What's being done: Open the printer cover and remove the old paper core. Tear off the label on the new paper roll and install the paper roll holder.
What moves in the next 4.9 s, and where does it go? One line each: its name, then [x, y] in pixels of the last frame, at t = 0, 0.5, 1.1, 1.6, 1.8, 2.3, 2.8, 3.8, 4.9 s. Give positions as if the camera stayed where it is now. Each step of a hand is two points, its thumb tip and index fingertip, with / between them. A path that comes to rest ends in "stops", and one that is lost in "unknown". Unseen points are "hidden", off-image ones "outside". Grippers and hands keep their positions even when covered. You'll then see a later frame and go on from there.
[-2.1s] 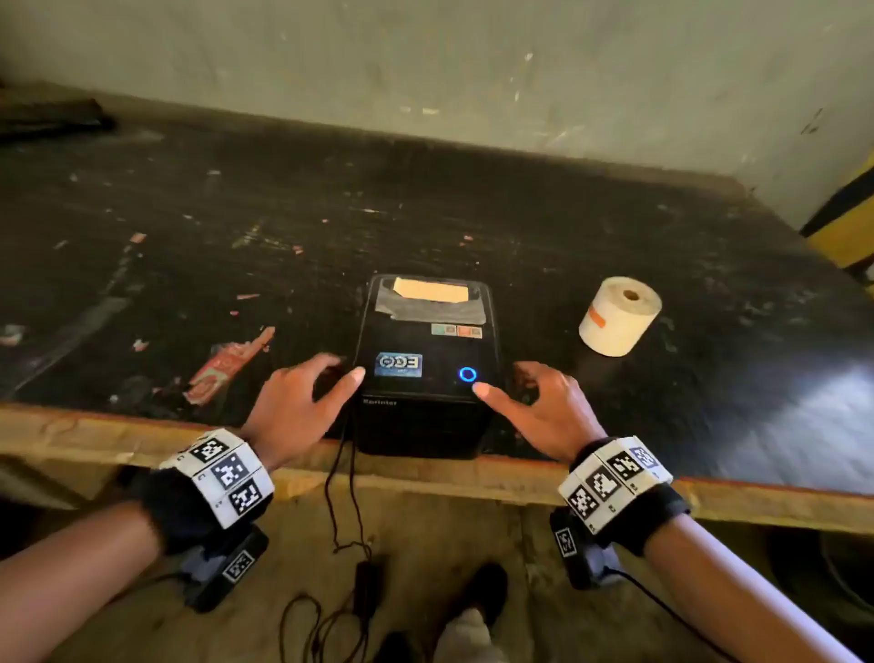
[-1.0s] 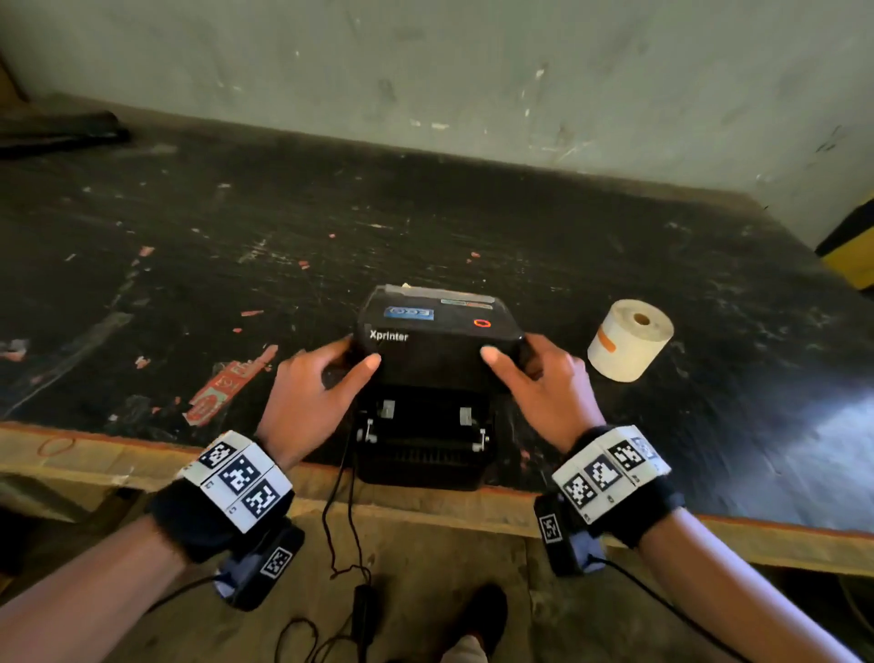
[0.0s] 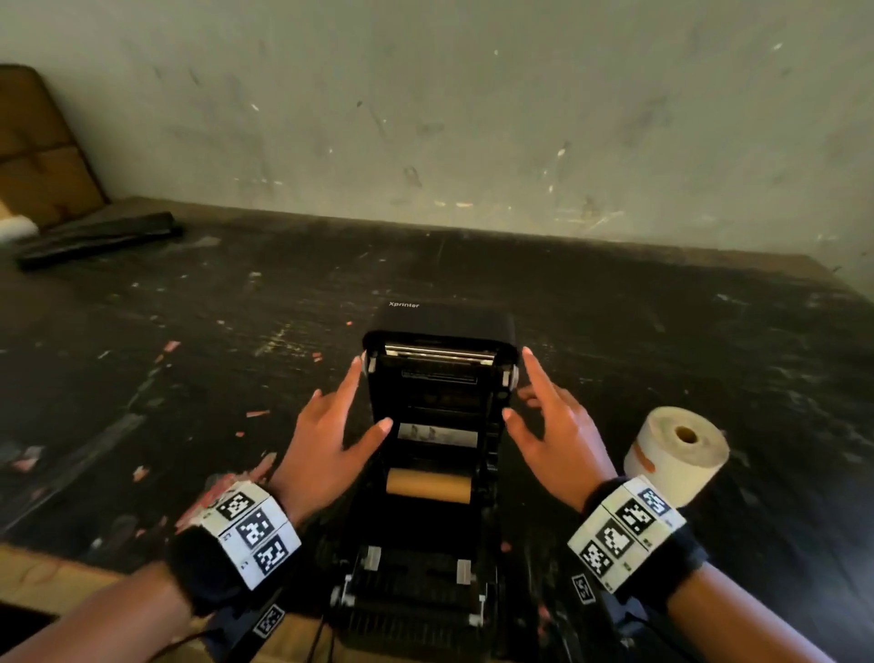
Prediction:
brown cardboard core: [429, 485] [429, 485] [474, 463] [619, 562] [669, 557] [711, 537] [719, 540] [628, 528] [662, 560]
black roll holder spindle: hidden [428, 490] [488, 466] [638, 566] [687, 563] [710, 537] [714, 539] [683, 572] hidden
black roll holder end plate: hidden [380, 491] [414, 464] [567, 527] [622, 517] [623, 499] [586, 510] hidden hidden
left hand: [394, 416]/[360, 350] [388, 537]/[391, 437] [435, 474]/[433, 404] [577, 548]/[573, 483] [634, 532]/[625, 475] [637, 515]/[620, 469] [593, 509]/[586, 493] [609, 535]/[598, 511] [656, 474]/[655, 431]
right hand: [503, 415]/[529, 343] [474, 522]/[481, 437] [516, 509]/[518, 448] [662, 606]/[656, 552] [712, 608]/[704, 556] [757, 567]/[743, 526] [757, 562]/[739, 519] [727, 582]/[705, 554] [701, 478]/[687, 422]

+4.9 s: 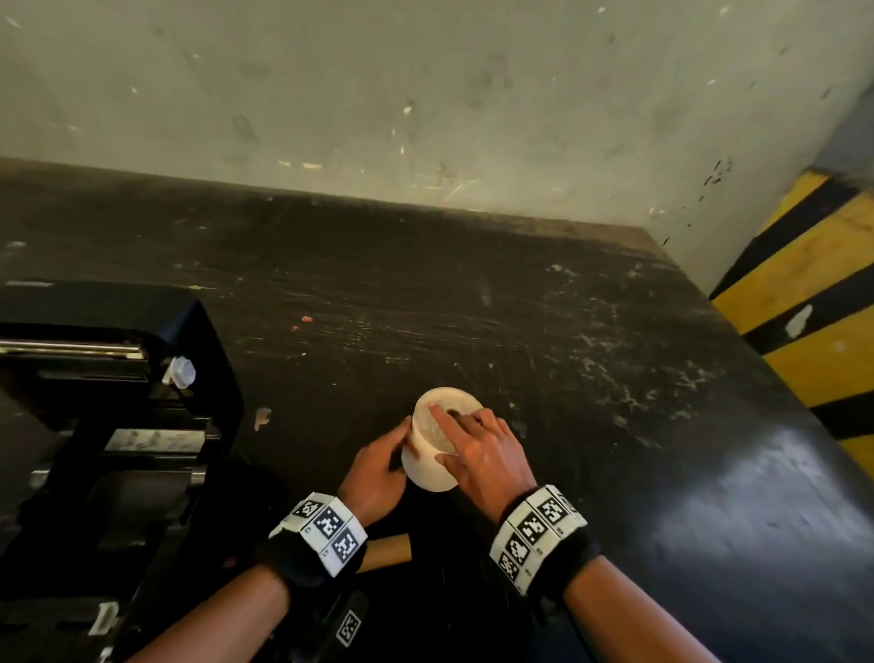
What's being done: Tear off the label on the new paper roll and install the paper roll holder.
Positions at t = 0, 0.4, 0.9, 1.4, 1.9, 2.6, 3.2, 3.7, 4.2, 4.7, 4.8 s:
white paper roll: [441, 437] [492, 443] [448, 455] [412, 461] [412, 464] [410, 456] [410, 460] stops
black roll holder spindle: hidden hidden hidden hidden hidden hidden [386, 586] [386, 586] [408, 587] [528, 494] [517, 488]
orange label strip: hidden [495, 431] [456, 446] [419, 456] [420, 463] [512, 558] [528, 597] stops
left hand: [407, 460]/[417, 413] [477, 462]/[480, 402] [436, 474]/[444, 416] [398, 485]/[404, 427] [398, 490]/[403, 433] [397, 479]/[404, 425] [392, 486]/[404, 431] stops
right hand: [442, 462]/[433, 404] [522, 470]/[530, 410] [478, 488]/[480, 425] [441, 461]/[443, 423] [425, 441]/[422, 431] [515, 530]/[510, 534] [527, 594]/[527, 565] [447, 563]/[458, 546] [453, 570]/[466, 568] [563, 498]/[574, 495] [553, 493]/[562, 488]

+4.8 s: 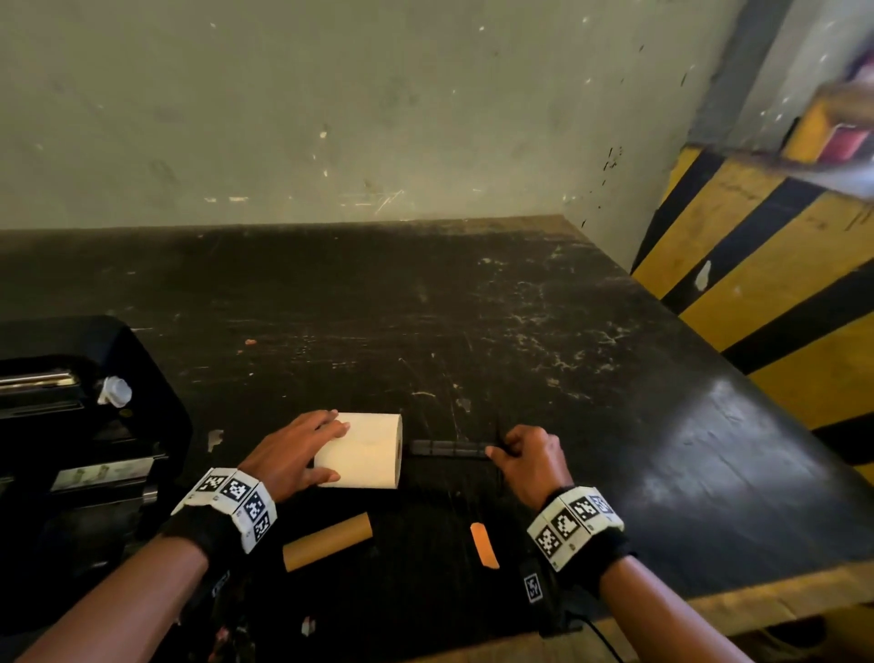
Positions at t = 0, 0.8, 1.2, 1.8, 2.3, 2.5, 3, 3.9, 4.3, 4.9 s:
black roll holder spindle: [456, 448] [443, 446] [412, 441] hidden hidden hidden hidden hidden hidden hidden
black roll holder end plate: hidden hidden hidden hidden hidden [273, 487] [272, 508] [310, 450] [316, 446] [319, 438]
left hand: [340, 472]/[351, 419] [344, 470]/[349, 417] [346, 469]/[349, 415] [354, 464]/[353, 413] [299, 437]/[295, 406] [284, 498]/[283, 475] [275, 525]/[264, 498] [308, 466]/[310, 452] [318, 464]/[318, 448] [317, 449]/[323, 425]
right hand: [490, 447]/[498, 442] [475, 452]/[478, 442] [424, 454]/[416, 427] [372, 459]/[384, 395] [376, 459]/[382, 402] [375, 460]/[381, 401] [378, 467]/[381, 403] [375, 462]/[379, 400] [374, 453]/[378, 396] [371, 449]/[377, 392]

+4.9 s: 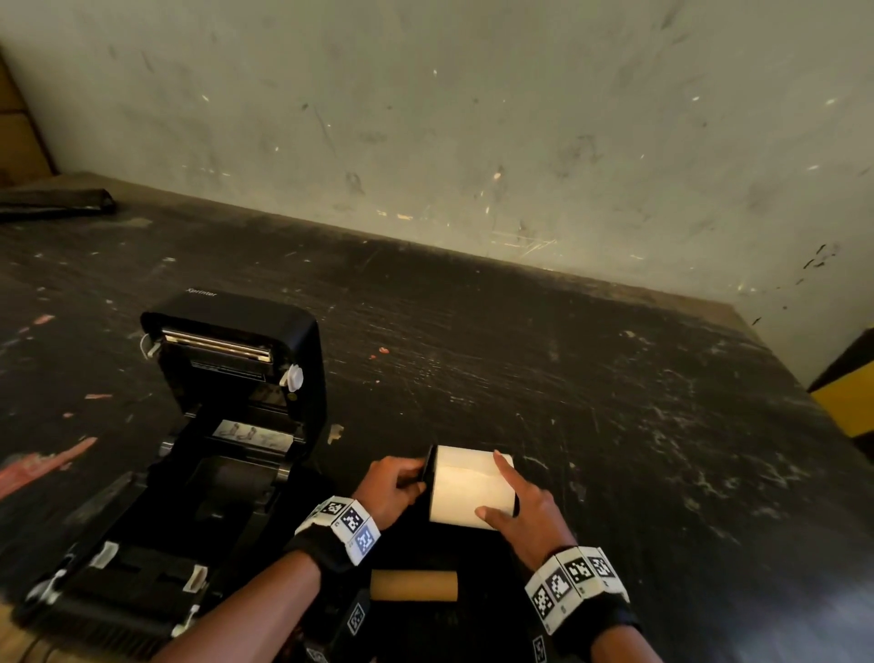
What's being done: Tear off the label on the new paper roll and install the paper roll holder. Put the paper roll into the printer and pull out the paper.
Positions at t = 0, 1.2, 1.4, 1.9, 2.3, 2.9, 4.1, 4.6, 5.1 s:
white paper roll: [471, 487] [473, 482] [468, 492] [440, 455] [231, 457] [178, 452] [182, 478] [185, 486] [172, 485]
left hand: [424, 484]/[436, 461] [456, 495]/[450, 437] [447, 508]/[446, 450] [414, 481]/[416, 400] [189, 501]/[207, 400] [145, 472]/[170, 401] [151, 500]/[177, 431] [145, 498]/[175, 455] [124, 502]/[155, 471]
right hand: [479, 508]/[498, 449] [481, 505]/[496, 447] [476, 516]/[494, 460] [443, 506]/[473, 426] [245, 508]/[280, 413] [166, 484]/[218, 412] [185, 507]/[225, 449] [200, 514]/[224, 466] [251, 517]/[233, 493]

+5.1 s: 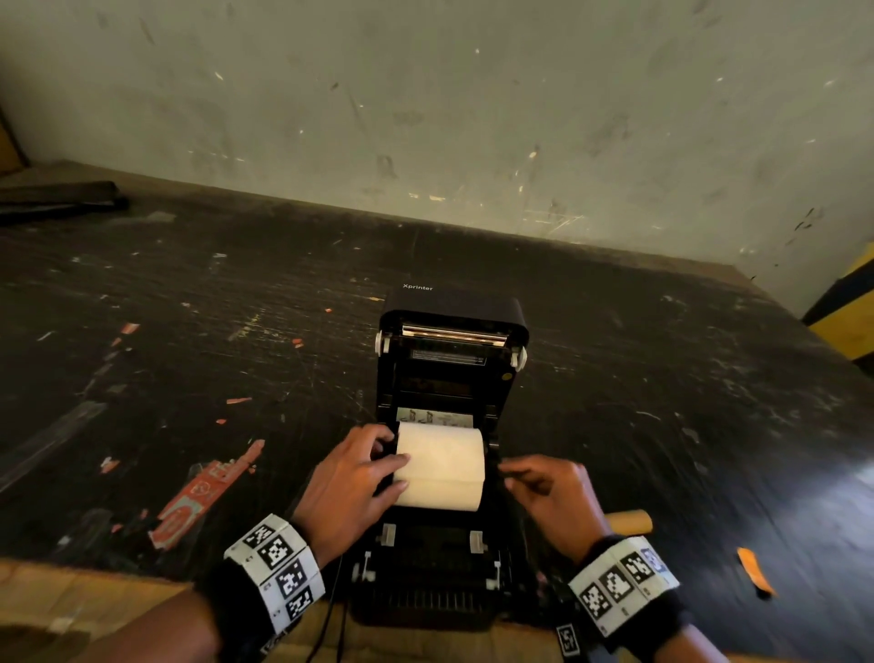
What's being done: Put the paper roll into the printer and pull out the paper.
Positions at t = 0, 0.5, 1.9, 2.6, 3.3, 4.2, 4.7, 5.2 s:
left hand: [411, 486]/[410, 456] [409, 483]/[414, 446] [409, 509]/[416, 498] [401, 508]/[391, 494] [403, 502]/[396, 480] [400, 506]/[393, 495] [399, 507]/[393, 497] [398, 517]/[396, 502]
right hand: [507, 485]/[493, 465] [472, 483]/[468, 427] [476, 495]/[472, 473] [474, 508]/[483, 483] [470, 514]/[471, 481] [466, 516]/[472, 485] [466, 513]/[475, 496] [467, 510]/[474, 492]

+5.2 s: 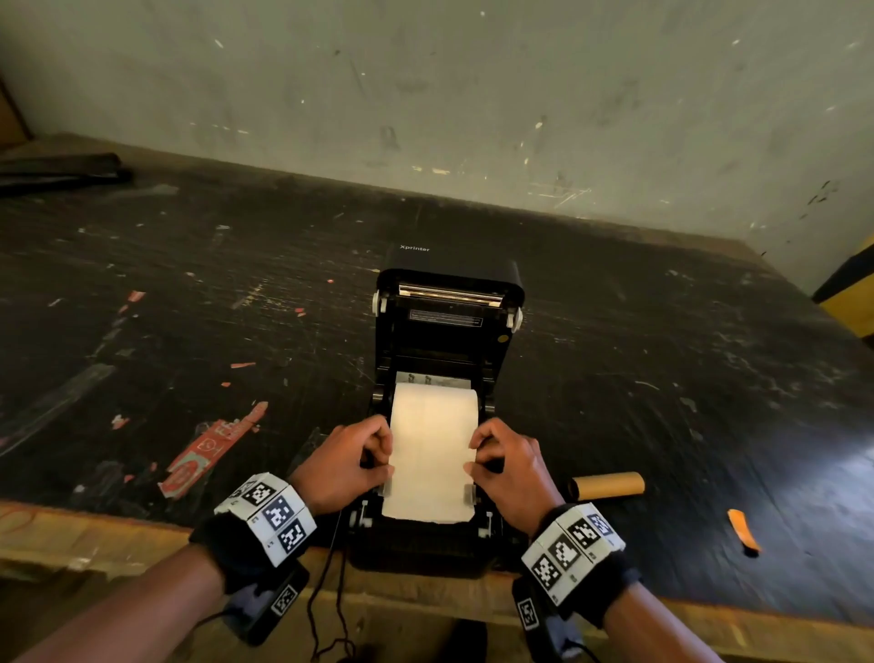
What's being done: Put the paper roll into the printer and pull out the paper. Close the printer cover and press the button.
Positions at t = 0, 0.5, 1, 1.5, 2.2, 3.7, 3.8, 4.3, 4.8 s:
black printer cover: [449, 305] [449, 305] [449, 305] [449, 305] [449, 305] [439, 429] [437, 441] [434, 450] [436, 453]
white paper roll: [434, 427] [436, 426] [434, 425] [433, 430] [435, 443] [420, 591] stops
left hand: [395, 470]/[392, 455] [389, 467]/[396, 454] [405, 562]/[424, 498] [410, 570]/[420, 558] outside/[422, 600] [407, 501]/[386, 416] [400, 535]/[380, 426] [396, 541]/[370, 437] [395, 537]/[368, 442]
right hand: [461, 464]/[467, 446] [464, 473]/[462, 463] [428, 572]/[425, 500] [453, 574]/[433, 552] outside/[443, 608] [476, 503]/[492, 428] [470, 525]/[487, 439] [464, 544]/[491, 448] [465, 546]/[494, 454]

